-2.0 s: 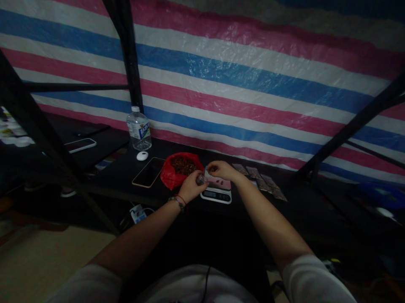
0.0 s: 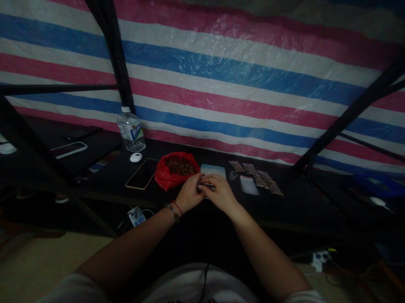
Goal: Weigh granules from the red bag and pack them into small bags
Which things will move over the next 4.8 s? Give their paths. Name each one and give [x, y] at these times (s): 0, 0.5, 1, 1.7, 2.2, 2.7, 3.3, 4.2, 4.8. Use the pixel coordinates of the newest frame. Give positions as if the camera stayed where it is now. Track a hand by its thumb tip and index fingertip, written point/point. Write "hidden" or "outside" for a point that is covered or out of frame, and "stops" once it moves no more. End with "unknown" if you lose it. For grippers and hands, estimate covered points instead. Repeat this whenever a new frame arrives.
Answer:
small clear zip bag: [203, 184] [219, 200] [217, 196] [213, 193] [215, 193] [212, 192] [213, 193] stops
left hand: [205, 190]/[207, 176] [219, 208]/[221, 202] [222, 205]/[222, 203] [218, 202]/[219, 192] [215, 192]/[215, 186] [210, 186]/[206, 186] [211, 187]/[209, 187] [213, 191]/[213, 193] [210, 189]/[209, 191]
right hand: [201, 187]/[199, 186] [227, 188]/[224, 189] [221, 188]/[220, 186] [220, 187]/[220, 189] [222, 185]/[221, 185] [220, 186]/[220, 186] [220, 186]/[220, 188] [217, 191]/[215, 193] [217, 189]/[218, 192]

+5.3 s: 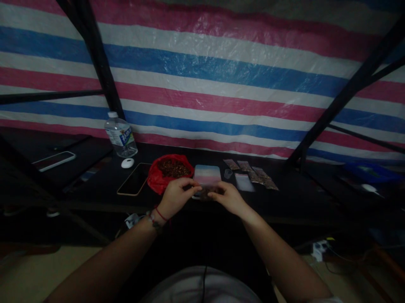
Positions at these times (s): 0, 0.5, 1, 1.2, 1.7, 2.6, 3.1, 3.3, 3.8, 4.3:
small clear zip bag: [204, 191] [245, 153] [242, 165] stops
small clear cup: [228, 174] [228, 174] [228, 172] [228, 172] [229, 173] [228, 173] [229, 172] [229, 172] [191, 169] [178, 171]
left hand: [201, 188]/[200, 186] [175, 170]/[180, 165] [174, 170]/[176, 171] [181, 174]/[179, 171] [189, 176]/[190, 171] [186, 170]/[181, 169] [186, 169]/[182, 169] [185, 167]/[181, 170] [183, 160]/[180, 166] [174, 179]/[173, 174]
right hand: [208, 195]/[207, 190] [246, 151]/[246, 153] [227, 171]/[229, 163] [226, 175]/[224, 168] [224, 173]/[223, 167] [223, 175]/[223, 166] [223, 174]/[226, 165] [224, 173]/[226, 166] [190, 175]/[188, 167] [183, 172]/[181, 172]

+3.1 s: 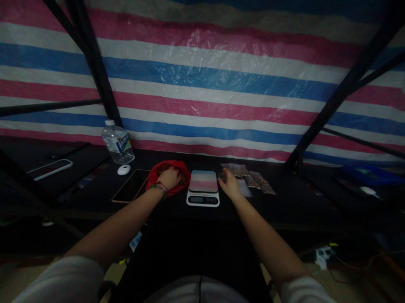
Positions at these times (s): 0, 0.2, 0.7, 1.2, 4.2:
small clear cup: [223, 177] [223, 177] [186, 175] [174, 177] hidden
left hand: [182, 174]/[178, 175] [181, 173]/[177, 176] [179, 166]/[176, 171] [170, 185]/[169, 180] [170, 185]/[171, 182]
right hand: [220, 179]/[222, 170] [220, 178]/[222, 171] [185, 181]/[183, 173] [179, 177]/[178, 178] unknown

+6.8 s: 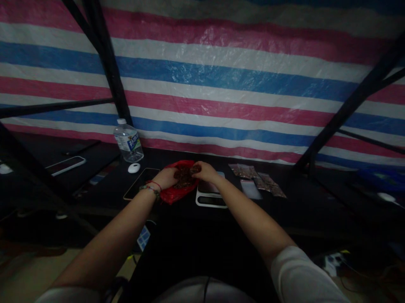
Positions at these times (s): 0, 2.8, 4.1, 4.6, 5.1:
small clear cup: [195, 170] [216, 176] stops
left hand: [181, 180]/[184, 176] [187, 182]/[190, 176] [191, 175]/[193, 172] [213, 185]/[215, 186] [212, 181]/[214, 181]
right hand: [194, 176]/[193, 169] [240, 191]/[236, 190] stops

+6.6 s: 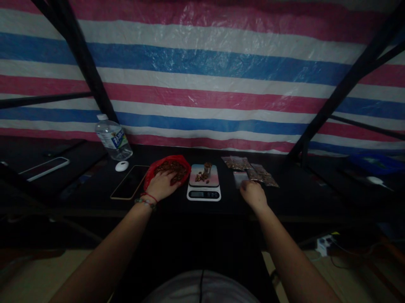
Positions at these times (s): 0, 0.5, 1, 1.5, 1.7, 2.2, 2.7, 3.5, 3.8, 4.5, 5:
small clear zip bag: [240, 178] [240, 179] [240, 178] [238, 178] [238, 178] [238, 178] [224, 174] [197, 186] [201, 195] stops
left hand: [181, 183]/[178, 174] [188, 180]/[192, 175] [179, 171]/[182, 168] [201, 181]/[202, 178] [199, 179]/[201, 178] [179, 170]/[180, 170] [177, 168]/[178, 168] [195, 186]/[194, 193] [202, 196]/[201, 201] [203, 198]/[202, 203] [202, 201]/[200, 207]
right hand: [242, 187]/[241, 186] [243, 184]/[242, 186] [247, 179]/[245, 178] [245, 180]/[242, 180] [246, 180]/[242, 180] [246, 179]/[243, 179] [236, 176]/[233, 174] [212, 189]/[209, 183] [199, 202]/[192, 195] [207, 198]/[207, 206] [212, 196]/[203, 194]

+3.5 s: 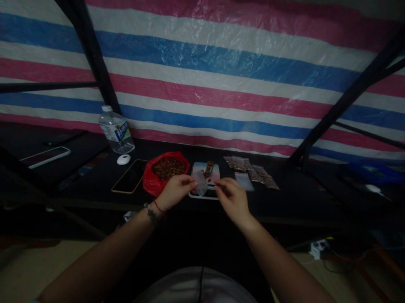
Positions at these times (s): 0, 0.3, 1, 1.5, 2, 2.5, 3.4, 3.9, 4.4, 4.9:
small clear zip bag: [201, 183] [204, 193] [205, 192] [206, 193] [205, 202] [194, 188] [193, 186] [193, 189] [198, 192] [196, 190]
small clear cup: [209, 168] [209, 168] [209, 168] [209, 168] [209, 168] [209, 168] [205, 177] [205, 184] [206, 188] [206, 188]
left hand: [199, 184]/[197, 190] [206, 194]/[204, 199] [207, 196]/[205, 201] [205, 199]/[202, 205] [211, 217]/[214, 187] [201, 194]/[198, 179] [200, 194]/[196, 177] [201, 196]/[198, 179] [208, 203]/[203, 185] [201, 195]/[201, 181]
right hand: [216, 187]/[213, 182] [202, 200]/[196, 192] [210, 196]/[210, 204] [215, 195]/[207, 191] [206, 205]/[203, 200] [215, 173]/[219, 165] [204, 184]/[207, 174] [203, 192]/[201, 180] [206, 193]/[199, 178] [209, 194]/[202, 176]

